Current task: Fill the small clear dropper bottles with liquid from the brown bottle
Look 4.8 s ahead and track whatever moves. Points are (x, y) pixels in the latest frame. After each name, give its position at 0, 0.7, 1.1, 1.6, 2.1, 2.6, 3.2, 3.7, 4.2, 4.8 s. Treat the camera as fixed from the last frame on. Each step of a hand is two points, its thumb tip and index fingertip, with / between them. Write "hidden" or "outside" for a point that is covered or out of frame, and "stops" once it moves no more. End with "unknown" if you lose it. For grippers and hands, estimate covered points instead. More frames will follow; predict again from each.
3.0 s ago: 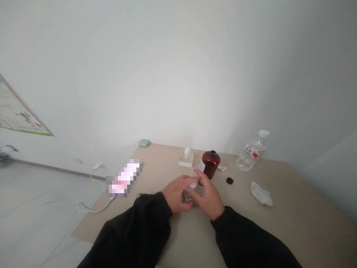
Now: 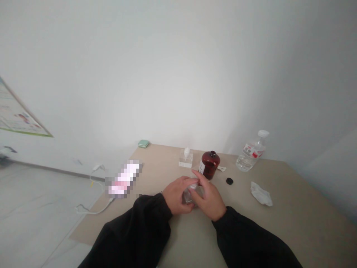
white dropper cap: (193, 186) (193, 186) (193, 186) (193, 186) (193, 186) (193, 186) (194, 181) (198, 182) (206, 185) (208, 184)
left hand: (192, 205)/(200, 182) (192, 204)/(199, 181) (191, 205)/(198, 181) (191, 205)/(198, 181) (191, 205)/(199, 182) (191, 205)/(198, 181) (192, 206)/(190, 171) stops
right hand: (191, 189)/(191, 170) (192, 190)/(192, 170) (193, 189)/(191, 170) (192, 190)/(191, 170) (193, 190)/(192, 171) (194, 190)/(192, 170) (192, 186)/(194, 172) (195, 186)/(196, 173) (204, 190)/(207, 175) (205, 189)/(209, 172)

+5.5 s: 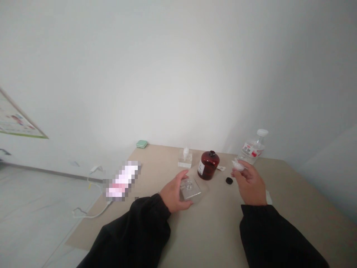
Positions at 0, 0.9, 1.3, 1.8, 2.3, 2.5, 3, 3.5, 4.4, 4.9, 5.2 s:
small clear square glass bottle: (190, 189) (191, 189) (190, 189) (191, 190) (190, 190) (189, 187) (184, 181) (183, 181) (186, 189) stops
white dropper cap: hidden (223, 170) (222, 170) (224, 174) (206, 172) stops
brown bottle with white label: (208, 165) (208, 165) (208, 165) (208, 165) (208, 165) (208, 165) (210, 169) (217, 187) (210, 191) (205, 191) (205, 191)
left hand: (190, 204)/(186, 171) (191, 203)/(189, 172) (191, 203)/(190, 173) (191, 204)/(189, 173) (191, 206)/(186, 170) (191, 205)/(184, 173) (185, 194)/(180, 171) (184, 194)/(179, 171) (182, 201)/(185, 174) stops

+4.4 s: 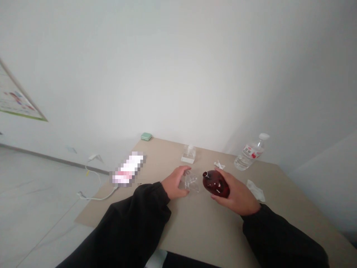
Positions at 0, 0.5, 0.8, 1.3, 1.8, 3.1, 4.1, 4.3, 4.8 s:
right hand: (213, 195)/(213, 168) (211, 195)/(207, 171) (212, 195)/(207, 171) (212, 195)/(206, 170) (213, 193)/(207, 170) (214, 191)/(206, 168) stops

